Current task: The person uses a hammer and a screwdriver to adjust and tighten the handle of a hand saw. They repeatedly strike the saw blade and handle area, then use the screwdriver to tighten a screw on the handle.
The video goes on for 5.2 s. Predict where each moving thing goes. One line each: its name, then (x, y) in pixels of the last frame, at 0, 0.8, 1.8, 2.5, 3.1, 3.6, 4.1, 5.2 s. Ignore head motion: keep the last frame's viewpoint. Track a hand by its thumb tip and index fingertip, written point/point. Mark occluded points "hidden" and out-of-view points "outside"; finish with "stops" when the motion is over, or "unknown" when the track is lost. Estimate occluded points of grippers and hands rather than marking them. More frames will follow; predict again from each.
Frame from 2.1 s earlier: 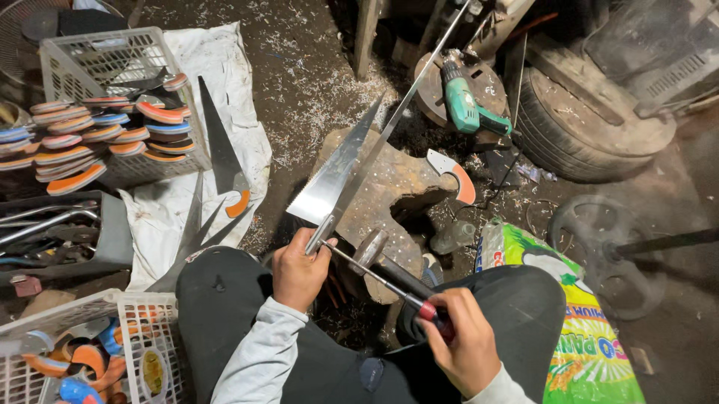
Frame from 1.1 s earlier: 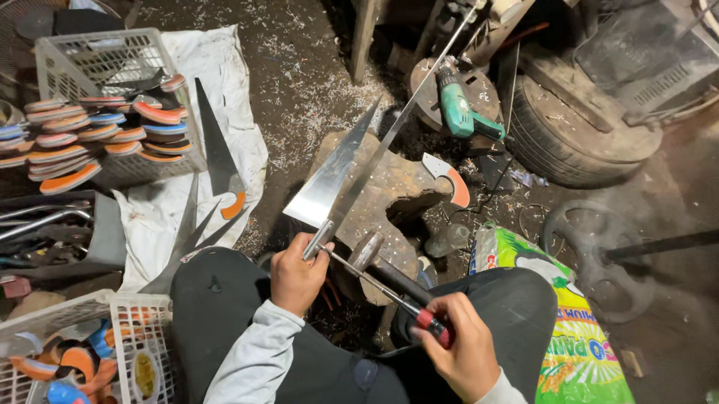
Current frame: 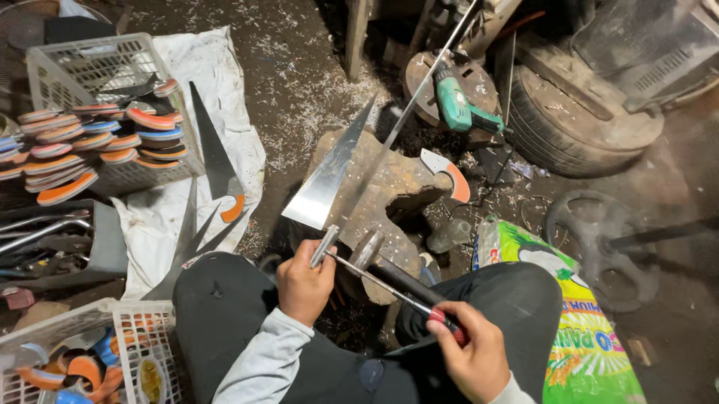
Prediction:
hand saw with orange handle: (362, 184) (364, 183) (366, 193) (375, 193) (383, 200) (373, 194) (376, 198) (379, 195)
red and black screwdriver: (413, 304) (411, 303) (411, 310) (414, 310) (408, 320) (409, 313) (406, 315) (404, 317)
right hand: (432, 322)/(432, 327) (430, 325)/(433, 322) (435, 322)/(434, 317) (434, 323)/(428, 326) (432, 326)/(423, 331) (425, 339)/(424, 323) (422, 332)/(413, 331) (428, 328)/(422, 331)

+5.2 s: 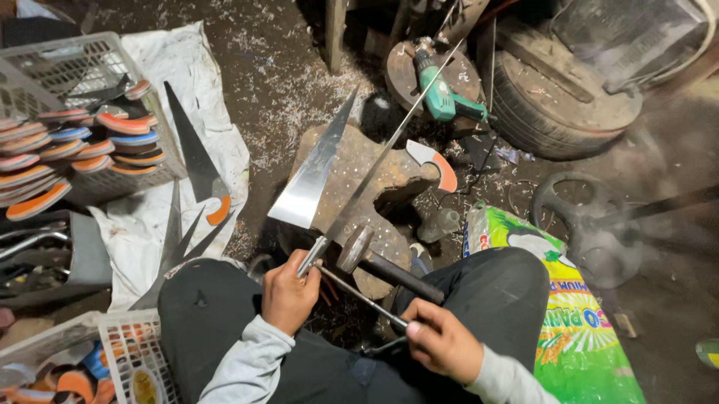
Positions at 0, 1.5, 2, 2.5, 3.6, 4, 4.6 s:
hand saw with orange handle: (355, 195) (330, 181) (333, 183) (353, 196) (350, 196) (312, 178) (258, 178)
red and black screwdriver: (389, 315) (376, 311) (377, 303) (389, 315) (385, 314) (421, 303) (355, 310)
left hand: (316, 265)/(315, 258) (306, 245)/(301, 250) (306, 246)/(301, 247) (320, 254)/(315, 250) (319, 257)/(315, 254) (303, 251)/(300, 256) (287, 241)/(283, 263)
right hand: (413, 324)/(408, 327) (391, 331)/(383, 309) (396, 328)/(383, 296) (408, 331)/(401, 315) (410, 328)/(399, 325) (436, 329)/(429, 311) (374, 336)/(367, 307)

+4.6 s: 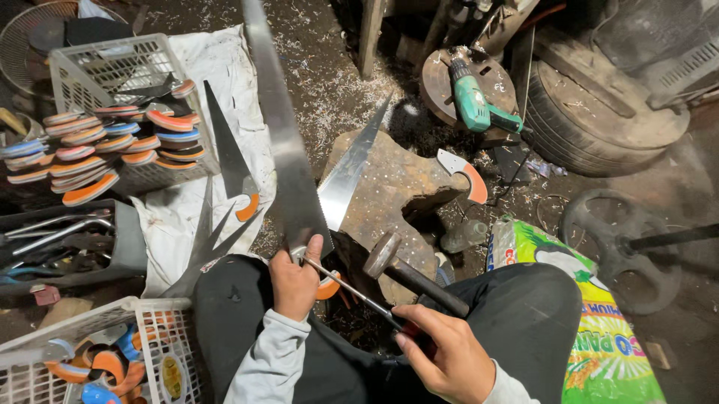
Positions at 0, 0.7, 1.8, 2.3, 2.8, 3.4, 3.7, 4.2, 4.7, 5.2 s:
hand saw with orange handle: (294, 174) (317, 184) (350, 198) (321, 189) (314, 181) (324, 182) (318, 181) (268, 165) (110, 92) (107, 79)
red and black screwdriver: (384, 312) (387, 307) (405, 316) (428, 310) (447, 291) (434, 298) (431, 305) (344, 254) (387, 275) (446, 244)
left hand: (318, 238)/(312, 259) (324, 242)/(313, 257) (342, 256)/(326, 260) (327, 255)/(332, 239) (319, 262)/(328, 236) (295, 241)/(314, 236) (287, 243)/(307, 239) (256, 249)/(281, 238) (103, 143)/(118, 140) (99, 96)/(115, 95)
right hand: (402, 340)/(397, 310) (411, 339)/(396, 309) (417, 342)/(410, 324) (434, 334)/(431, 319) (435, 327)/(440, 320) (424, 337)/(433, 335) (411, 338)/(419, 334) (315, 281)/(315, 286) (369, 280)/(367, 275) (440, 262)/(446, 250)

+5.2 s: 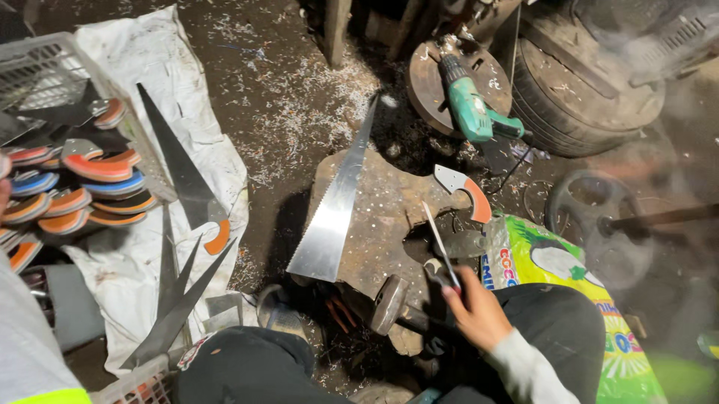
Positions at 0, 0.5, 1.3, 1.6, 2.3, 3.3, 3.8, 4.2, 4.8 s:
red and black screwdriver: (447, 264) (393, 198) (424, 193) (424, 193) (412, 219) (447, 228) (450, 251) (452, 267) hidden
bare triangular saw blade: (336, 208) (336, 208) (336, 208) (336, 208) (336, 208) (336, 208) (336, 208) (335, 229) (334, 226)
loose orange and grey saw handle: (466, 187) (466, 187) (446, 183) (440, 176) (480, 144) (491, 71) stops
left hand: outside/(9, 116) outside/(7, 178) (286, 308)/(278, 295) (378, 274)/(377, 262) (408, 204)/(401, 207) (355, 215)/(352, 207) outside/(233, 377) (308, 292)/(285, 279) (301, 268)/(301, 278)
right hand: (446, 290)/(450, 275) (393, 226)/(404, 203) (449, 200)/(460, 187) (442, 191)/(453, 179) (485, 164)/(500, 151) (480, 242)/(479, 226) (475, 263)/(481, 247) (456, 275)/(455, 264) (477, 281)/(481, 256)

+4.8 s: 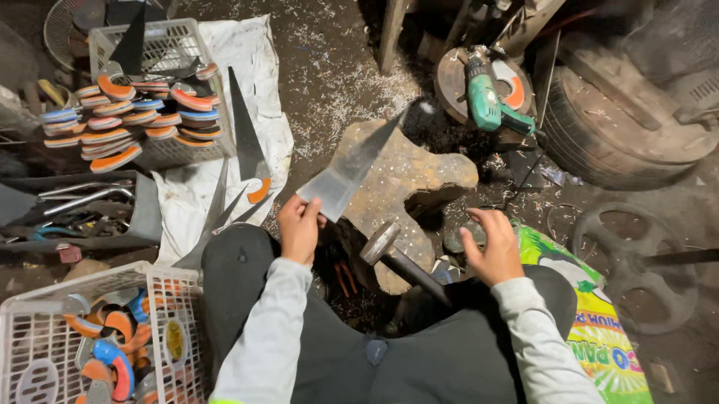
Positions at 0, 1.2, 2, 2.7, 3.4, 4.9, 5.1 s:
bare triangular saw blade: (351, 171) (367, 115) (389, 162) stops
second hand saw with orange handle: (247, 146) (247, 146) (258, 126) (366, 115) (402, 167) (417, 173) (419, 170)
left hand: (319, 200)/(317, 208) (262, 175)/(261, 179) (277, 170)/(272, 176) (292, 205)/(301, 235) (303, 241)/(316, 210) (318, 252)/(330, 222) (317, 253)/(329, 222)
right hand: (461, 231)/(468, 209) (408, 181)/(399, 148) (410, 157)/(409, 137) (390, 155)/(376, 144) (410, 204)/(413, 205) (429, 213)/(436, 214) (430, 209)/(434, 211)

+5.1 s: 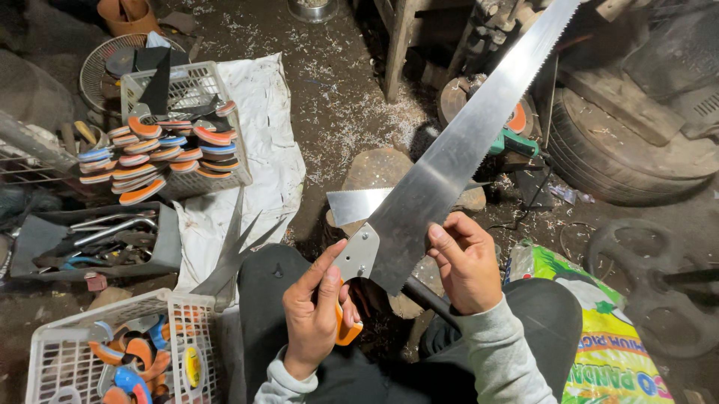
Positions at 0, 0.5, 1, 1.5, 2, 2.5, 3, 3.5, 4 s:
second hand saw with orange handle: (421, 198) (452, 221) (436, 253) (440, 265) (455, 259) (493, 226) (496, 222) (457, 191) (424, 173)
left hand: (335, 274)/(345, 246) (321, 291)/(339, 267) (326, 298)/(346, 275) (332, 307)/(349, 285) (336, 286)/(337, 258) (362, 251)/(352, 212) (365, 242)/(354, 213) (386, 322)/(409, 313) (383, 307)/(366, 274)
right hand: (435, 231)/(439, 232) (379, 258)/(399, 230) (385, 270)/(429, 253) (391, 280)/(433, 264) (398, 265)/(442, 254) (452, 226)/(520, 220) (456, 217)/(520, 211) (474, 228)/(476, 212) (438, 200)/(440, 193)

